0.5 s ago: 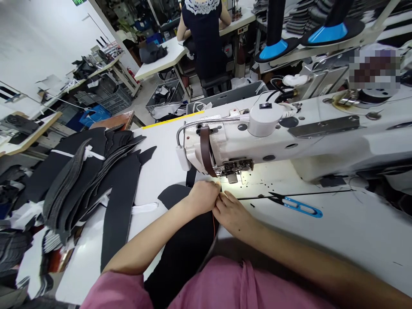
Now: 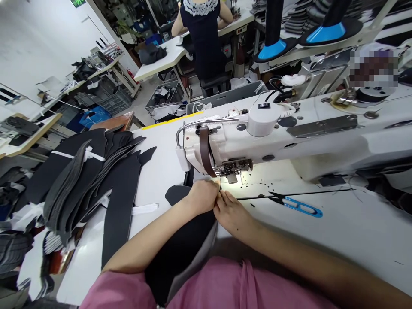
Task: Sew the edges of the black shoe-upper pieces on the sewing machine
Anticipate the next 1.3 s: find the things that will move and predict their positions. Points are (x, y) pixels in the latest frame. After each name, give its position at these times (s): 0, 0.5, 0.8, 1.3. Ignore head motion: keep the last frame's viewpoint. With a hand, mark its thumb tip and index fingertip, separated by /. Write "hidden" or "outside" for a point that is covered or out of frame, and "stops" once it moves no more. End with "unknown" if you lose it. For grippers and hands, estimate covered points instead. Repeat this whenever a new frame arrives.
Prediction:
black shoe-upper piece with grey lining: (185, 236) (186, 227) (190, 221) (191, 186)
right hand: (219, 210)/(215, 201) (220, 211)/(217, 206) (221, 210)/(218, 209) (224, 215)/(219, 213)

